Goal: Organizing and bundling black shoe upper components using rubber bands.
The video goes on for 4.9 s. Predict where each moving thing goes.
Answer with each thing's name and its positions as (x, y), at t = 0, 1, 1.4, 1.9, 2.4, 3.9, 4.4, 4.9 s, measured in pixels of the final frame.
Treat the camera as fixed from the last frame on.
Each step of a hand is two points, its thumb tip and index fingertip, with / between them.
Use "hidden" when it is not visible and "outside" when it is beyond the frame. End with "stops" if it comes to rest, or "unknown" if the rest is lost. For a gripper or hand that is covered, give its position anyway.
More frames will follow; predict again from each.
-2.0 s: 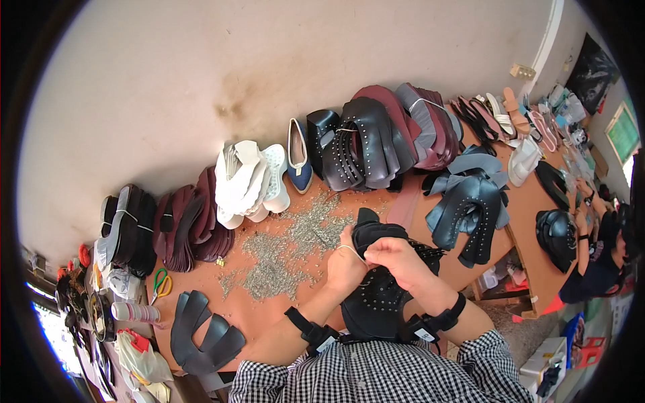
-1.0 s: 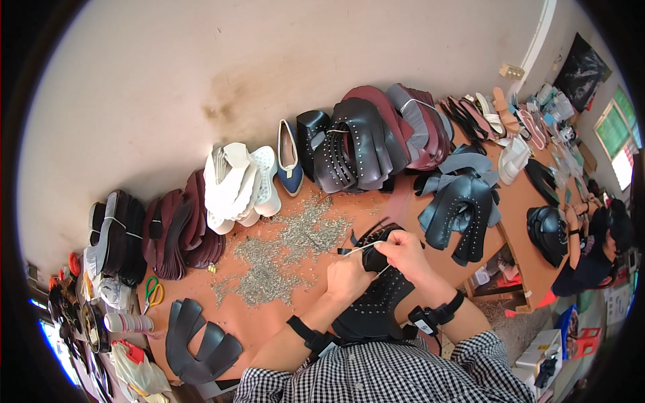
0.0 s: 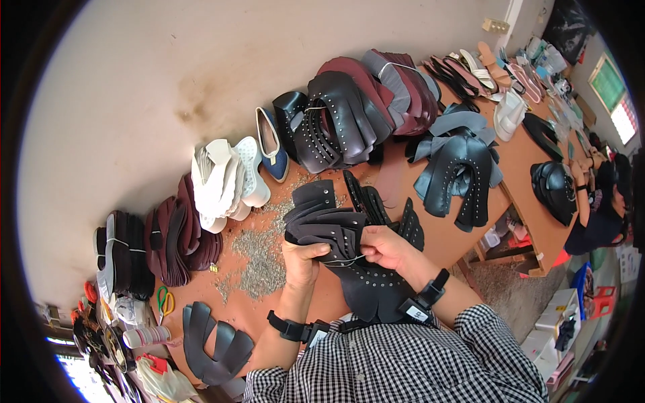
stack of black studded shoe uppers: (361, 254) (382, 256) (388, 237) (394, 242) (398, 236) (440, 217) (439, 233) (428, 226)
pale green-white rubber band: (345, 261) hidden hidden (389, 226) (393, 226) hidden hidden hidden
left hand: (332, 250)/(319, 215) (370, 264)/(359, 228) (386, 223)/(376, 186) (383, 237)/(387, 228) (383, 257)/(372, 222) (439, 280)/(402, 215) (401, 238)/(382, 195) (425, 304)/(381, 221)
right hand: (356, 235)/(365, 238) (373, 241)/(363, 232) (369, 256)/(363, 224) (390, 230)/(380, 232) (392, 248)/(385, 226) unknown

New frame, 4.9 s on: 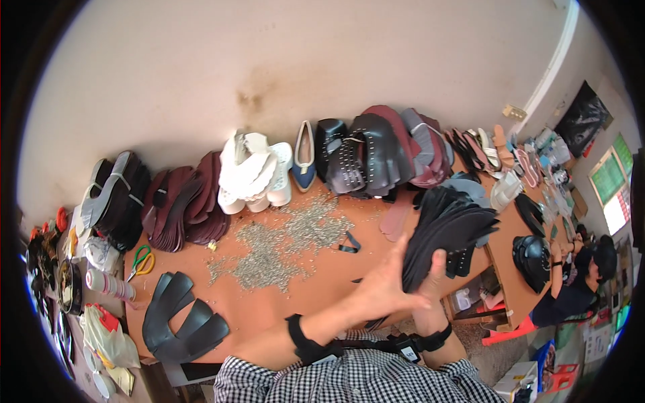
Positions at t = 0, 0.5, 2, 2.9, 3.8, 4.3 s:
stack of black studded shoe uppers: (435, 244) (432, 266) (430, 302) (380, 320) (347, 317) (343, 312)
left hand: (426, 304)/(401, 233) (415, 304)/(413, 247) (98, 266)/(101, 265) (102, 267)/(101, 267) (59, 259)/(61, 252) (181, 289)/(190, 264)
right hand: (442, 252)/(422, 232) (443, 286)/(421, 258) (451, 269)/(442, 256) (415, 309)/(399, 295) (373, 317)/(375, 295) (347, 324)/(355, 295)

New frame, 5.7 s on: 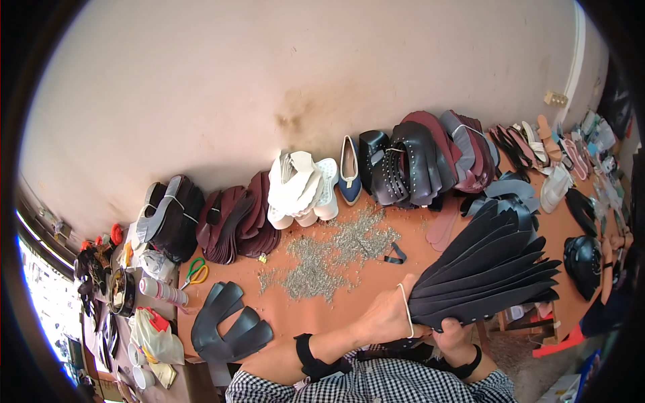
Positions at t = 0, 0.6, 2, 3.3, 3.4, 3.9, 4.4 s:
stack of black studded shoe uppers: (474, 280) (452, 301) (430, 301) (426, 312) (425, 310) (428, 303) (417, 299)
white rubber band: (406, 308) (389, 314) (365, 331) (401, 275) (399, 272) (434, 283) (412, 301)
left hand: (429, 337)/(418, 280) (399, 340)/(411, 292) (388, 343)/(378, 312) (416, 287)/(396, 251) (415, 285)/(393, 250) (423, 296)/(412, 266) (412, 295)/(411, 269)
right hand: (441, 315)/(447, 279) (422, 329)/(435, 300) (448, 297)/(426, 288) (412, 289)/(417, 287) (410, 282)/(413, 282) (438, 243)/(440, 237) (411, 298)/(404, 296)

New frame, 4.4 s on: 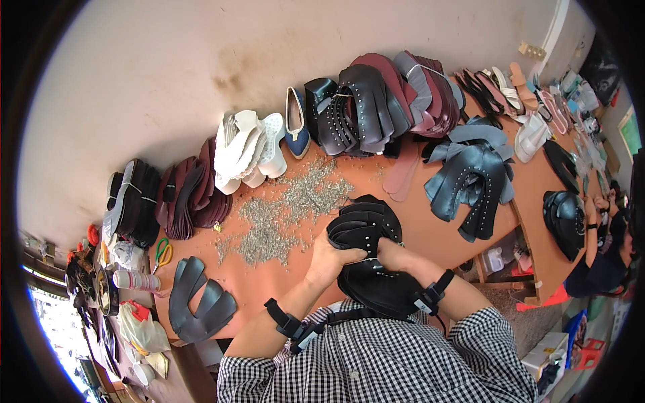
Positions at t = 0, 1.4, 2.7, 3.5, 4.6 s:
stack of black studded shoe uppers: (373, 257) (374, 243) (381, 236) (371, 247) (383, 251)
white rubber band: (371, 259) (384, 258) (355, 238) (338, 220) (371, 201)
left hand: (363, 255)/(359, 225) (373, 281)/(371, 275) (324, 218)/(337, 205) (369, 222)/(337, 195) (383, 245)/(360, 217)
right hand: (369, 256)/(362, 253) (367, 238)/(364, 232) (390, 229)/(384, 215) (350, 226)/(359, 221) (391, 196)/(382, 191)

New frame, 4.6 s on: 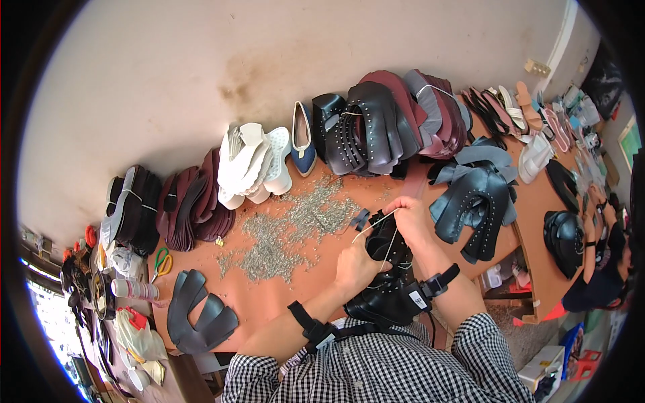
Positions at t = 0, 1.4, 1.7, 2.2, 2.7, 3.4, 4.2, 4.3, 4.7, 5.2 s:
stack of black studded shoe uppers: (388, 272) (380, 266) (381, 266) (369, 266) stops
white rubber band: (378, 222) (389, 260) (392, 269) (359, 267) (369, 254) (351, 283) (355, 269) (351, 273) (352, 273) (346, 282)
left hand: (388, 266)/(366, 238) (370, 265)/(364, 239) (370, 272)/(369, 248) (348, 259)/(341, 241) (354, 259)/(348, 240) (347, 256)/(339, 237) (344, 265)/(345, 250) (346, 264)/(345, 247) (341, 265)/(341, 249) (342, 252)/(334, 231)
right hand: (397, 217)/(389, 212) (419, 253)/(405, 238) (416, 249)/(405, 235) (385, 281)/(369, 268) (399, 253)/(395, 242) (379, 270)/(373, 267) (368, 263)/(361, 257) (361, 267)/(358, 260) (366, 266)/(367, 266) (366, 273)/(365, 270)

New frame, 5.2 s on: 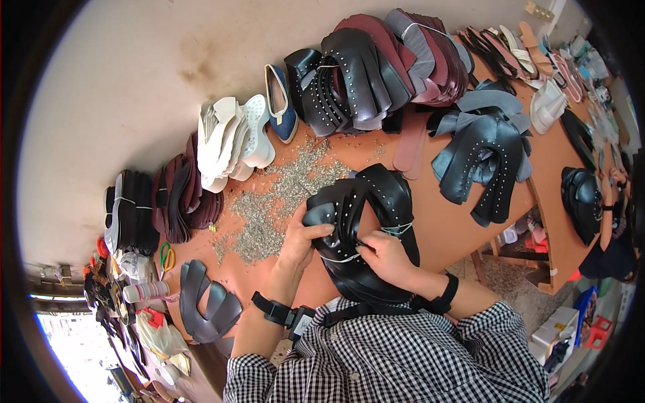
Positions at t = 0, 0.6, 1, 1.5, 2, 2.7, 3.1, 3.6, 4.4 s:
stack of black studded shoe uppers: (363, 242) (366, 246) (361, 253) (360, 251) (355, 262) (359, 263) (360, 260) (364, 261) (366, 265)
white rubber band: (341, 260) (341, 269) (357, 251) (348, 257) (339, 262) (359, 264) (358, 237) hidden hidden
left hand: (331, 228)/(324, 203) (338, 248)/(333, 206) (320, 294)/(329, 281) (320, 279)/(318, 229) (330, 315)/(334, 306) (329, 315)/(339, 306) (336, 315)/(346, 296) (341, 257)/(333, 253) (353, 267)/(351, 265)
right hand: (362, 249)/(361, 244) (360, 255)/(356, 246) (368, 259)/(355, 242) (359, 275)/(336, 264) (352, 263)/(358, 258) (355, 273)/(355, 262) (357, 238)/(363, 252) (361, 243)/(359, 252) (374, 263)/(365, 255)

